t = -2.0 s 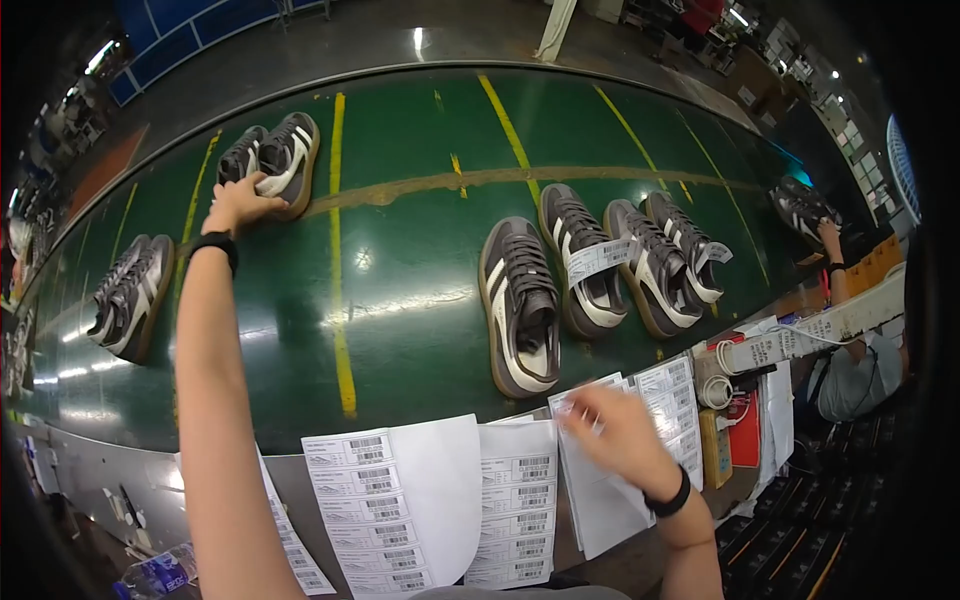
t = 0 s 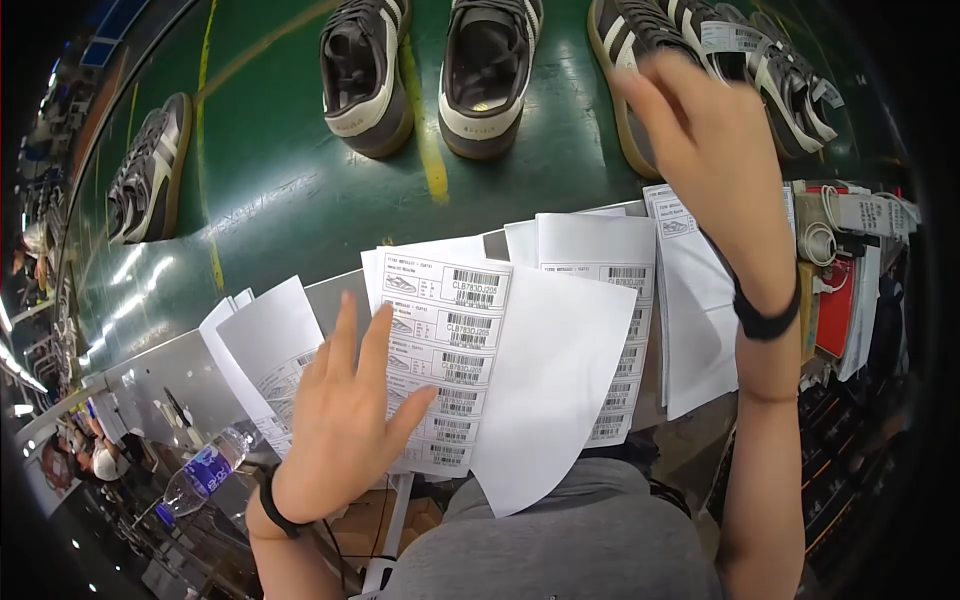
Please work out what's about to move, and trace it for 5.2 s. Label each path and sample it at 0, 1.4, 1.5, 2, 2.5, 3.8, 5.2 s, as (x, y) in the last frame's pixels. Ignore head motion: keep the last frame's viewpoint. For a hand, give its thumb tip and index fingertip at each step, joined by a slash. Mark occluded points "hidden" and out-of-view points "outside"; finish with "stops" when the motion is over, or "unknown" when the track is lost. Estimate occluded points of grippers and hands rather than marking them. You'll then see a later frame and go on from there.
grey sneaker with white stripes: (365, 75) (365, 75) (365, 75) (365, 75) (365, 75) (428, 2) (522, 66)
grey sneaker with white stripes: (487, 67) (487, 67) (487, 67) (487, 67) (487, 67) (591, 15) (634, 14)
white barcode sticker: hidden (454, 469) (458, 462) outside outside hidden (615, 51)
partly used barcode label sheets: (518, 375) (404, 383) (413, 377) (428, 363) (428, 363) (428, 363) (406, 359)
half-used barcode label sheet: (282, 352) (282, 352) (282, 352) (282, 352) (272, 374) (256, 389) (256, 389)
left hand: (415, 399)/(384, 318) (468, 525)/(383, 457) (471, 518)/(391, 454) (366, 410)/(317, 367) (251, 393)/(241, 397) (458, 114)/(430, 76) (421, 401)/(450, 364)
right hand: (626, 82)/(651, 109) (524, 459)/(535, 436) (538, 468)/(541, 454) (656, 115)/(700, 22) (552, 20)/outside outside (806, 54)/(711, 46)

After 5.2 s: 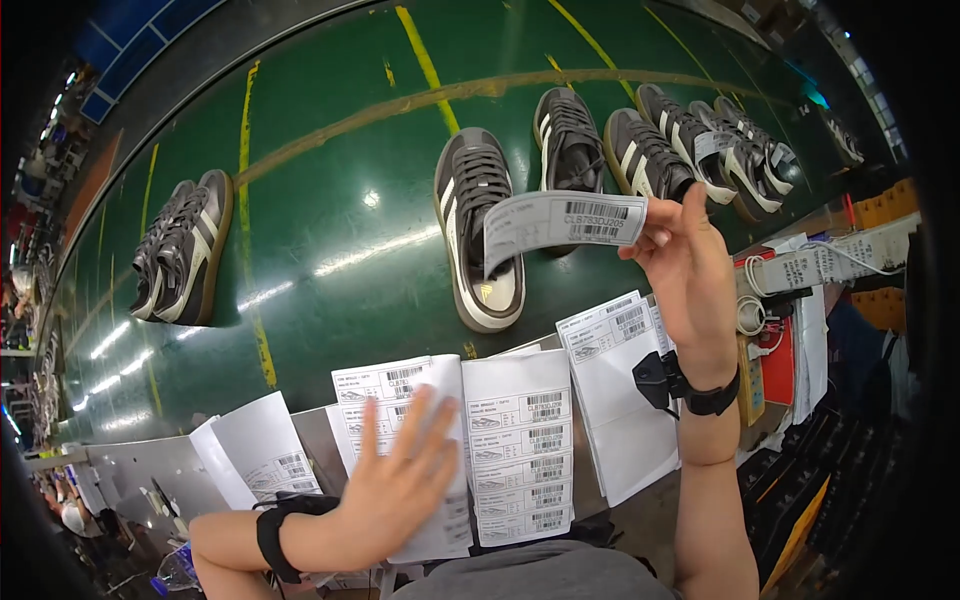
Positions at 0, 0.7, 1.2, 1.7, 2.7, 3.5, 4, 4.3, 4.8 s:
white barcode sticker: (562, 222) (586, 137) (629, 134) stops
partly used barcode label sheets: (420, 450) (366, 500) (366, 500) (366, 500) (366, 500) (366, 500) (366, 500) (377, 546) (367, 496)
half-used barcode label sheet: (267, 450) (267, 450) (316, 491) (334, 475) (244, 497) hidden hidden hidden hidden
stack of barcode label sheets: (218, 457) (219, 490) (221, 524) (249, 492) (223, 502) (209, 525) (189, 527) stops
left hand: (428, 485)/(451, 455) (272, 501)/(231, 477) (281, 525)/(285, 527) (262, 510)/(215, 496) (240, 533)/(217, 505) (294, 521)/(241, 470) (353, 538)/(310, 476) (316, 508)/(267, 435) (344, 412)/(292, 337)
right hand: (700, 189)/(629, 206) (619, 142)/(652, 126) (395, 545)/(366, 491) (348, 507)/(335, 482) (249, 516)/(257, 507) unknown

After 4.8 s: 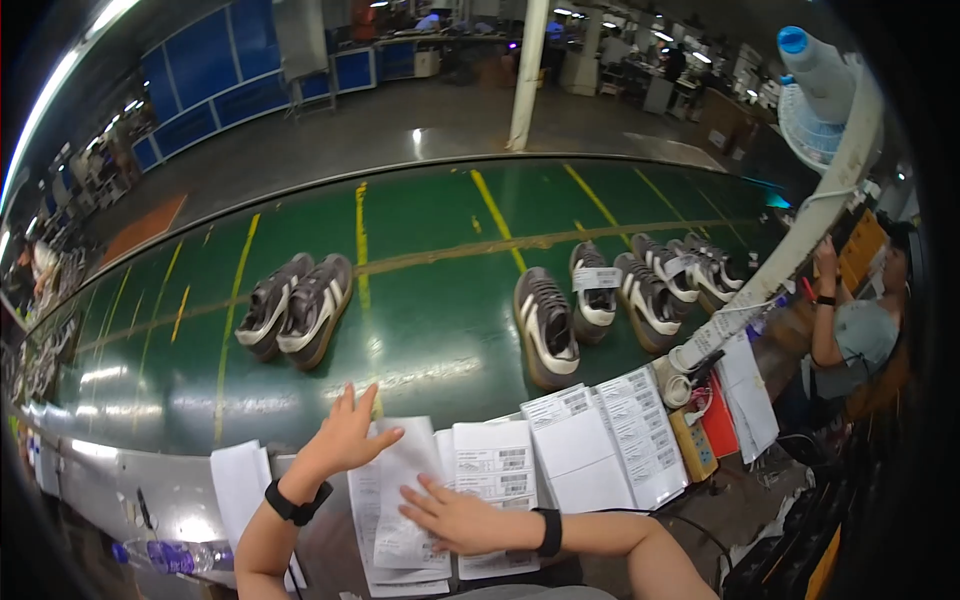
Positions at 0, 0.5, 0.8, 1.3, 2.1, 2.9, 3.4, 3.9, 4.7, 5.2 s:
grey sneaker with white stripes: (317, 310) (317, 310) (317, 310) (323, 316) (372, 346) (400, 409) (444, 353) stops
partly used barcode label sheets: (405, 495) (398, 495) (398, 495) (398, 495) (398, 495) (398, 495) (398, 495) (391, 526) (395, 531) (360, 522)
left hand: (399, 436)/(369, 385) (390, 498)/(370, 427) (378, 490)/(368, 416) (321, 366)/(309, 353) (390, 398)/(370, 384) (438, 502)/(390, 477) (364, 534)/(340, 497) (377, 551)/(323, 520) (389, 567)/(366, 543) (337, 543)/(308, 518)
right hand: (430, 544)/(401, 502) (483, 524)/(468, 475) (502, 506)/(492, 474) (501, 511)/(492, 485) (459, 420)/(459, 393) (398, 374)/(399, 379) (491, 392)/(499, 394) (426, 575)/(404, 546) (455, 586)/(429, 552) (463, 582)/(440, 553)

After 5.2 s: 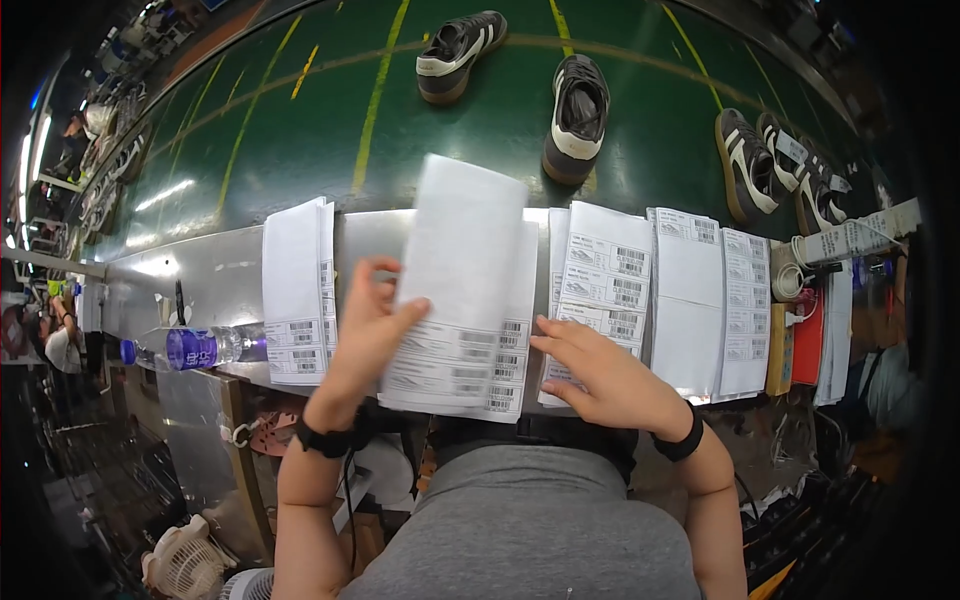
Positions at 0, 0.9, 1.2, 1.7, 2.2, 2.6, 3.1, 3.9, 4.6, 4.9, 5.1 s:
white barcode sticker: hidden hidden hidden hidden hidden hidden hidden (511, 341) (675, 279) (594, 214) (618, 180)
partly used barcode label sheets: (458, 285) (368, 275) (325, 279) stops
partly used barcode label sheet: hidden (491, 309) (480, 263) (475, 272) (469, 255) (467, 213) (458, 214) (468, 229) (429, 291) (422, 338) (422, 338)
left hand: (425, 304)/(399, 268) (463, 294)/(439, 276) (450, 266)/(457, 263) (442, 264)/(449, 269) (439, 261)/(447, 273) (449, 258)/(467, 277) (461, 287)/(474, 317) (466, 317)/(454, 341) (412, 270)/(387, 264) (558, 335)/(544, 195) (572, 291)/(558, 182)
right hand: (550, 388)/(540, 342) (515, 293)/(531, 261) (534, 292)/(540, 278) (535, 296)/(541, 274) (535, 293)/(546, 260) (468, 325)/(491, 271) (466, 335)/(488, 286) (509, 344)/(515, 317) (694, 288)/(694, 308) (544, 300)/(556, 272) (559, 275)/(617, 195)

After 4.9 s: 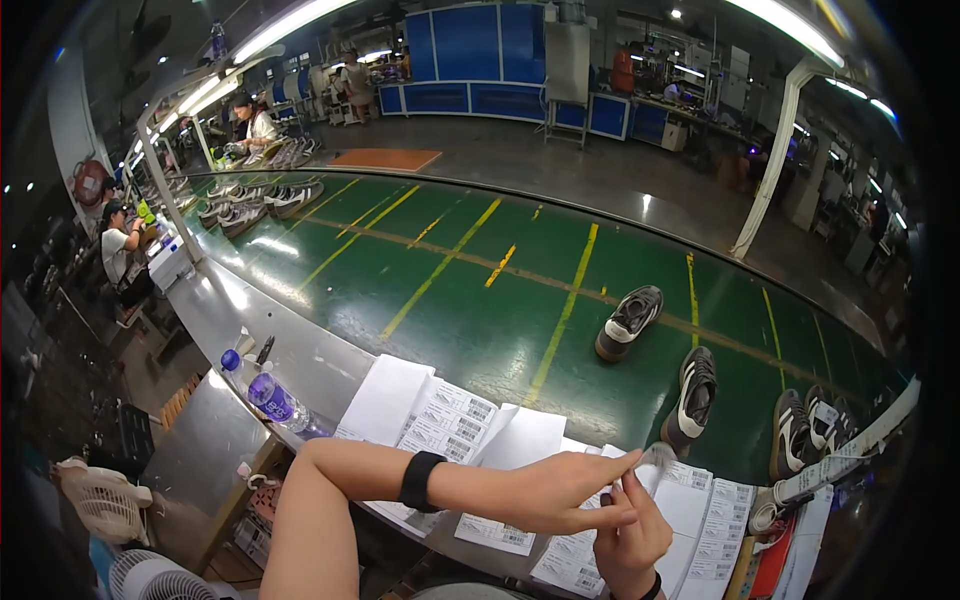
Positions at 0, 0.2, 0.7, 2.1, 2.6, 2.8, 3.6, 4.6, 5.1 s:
grey sneaker with white stripes: (691, 397) (691, 397) (691, 397) (638, 400) (590, 469) (593, 469) (678, 383) stops
grey sneaker with white stripes: (629, 322) (629, 322) (629, 322) (629, 322) (629, 322) (629, 322) (589, 373) (599, 388) (627, 370)
white barcode sticker: (654, 462) (673, 449) (666, 495) (661, 322) (619, 367) (634, 350) (601, 334) (640, 313) (651, 394)
left hand: (623, 513)/(634, 447) (643, 491)/(647, 445) (653, 490)/(632, 492) (604, 432)/(614, 380) (583, 503)/(579, 463) (558, 488)/(572, 457) (565, 454)/(559, 430) (581, 469)/(575, 455) (531, 427)/(556, 400)
right hand: (611, 501)/(626, 487) (628, 488)/(670, 455) (688, 494)/(685, 497) (665, 368)/(677, 325) (620, 403)/(632, 372) (630, 413)/(653, 362) (587, 397)/(616, 336) (621, 382)/(658, 332) (688, 390)/(675, 389)

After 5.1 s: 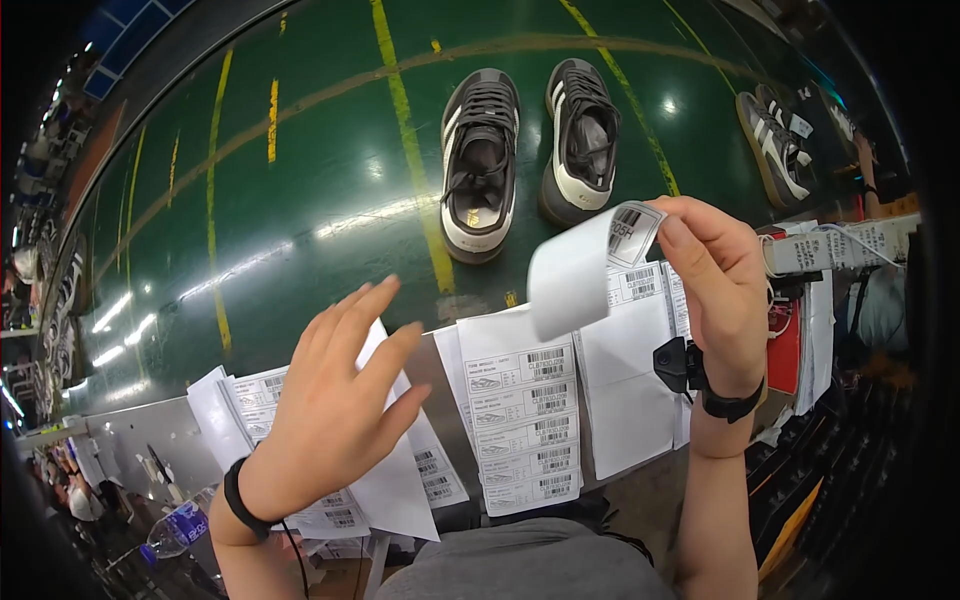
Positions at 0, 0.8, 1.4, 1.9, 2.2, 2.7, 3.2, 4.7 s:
white barcode sticker: (588, 262) (612, 101) (648, 105) stops
partly used barcode label sheets: (353, 450) (335, 459) (328, 453) (320, 451) (330, 454) (327, 435) (308, 413) (308, 413)
partly used barcode label sheet: (430, 457) (430, 457) (425, 427) (399, 402) (385, 410) (388, 395) (383, 413) hidden
left hand: (412, 394)/(413, 337) (404, 494)/(349, 464) (325, 465)/(271, 432) (288, 451)/(274, 425) (330, 447)/(276, 407) (374, 439)/(287, 396) (366, 493)/(329, 445) (371, 437)/(328, 400)
right hand: (665, 224)/(627, 218) (620, 114)/(663, 101) (426, 531)/(432, 457) (391, 552)/(364, 503) (440, 485)/(429, 443) (452, 475)/(422, 446) (463, 402)/(456, 364) (419, 334)/(427, 314)

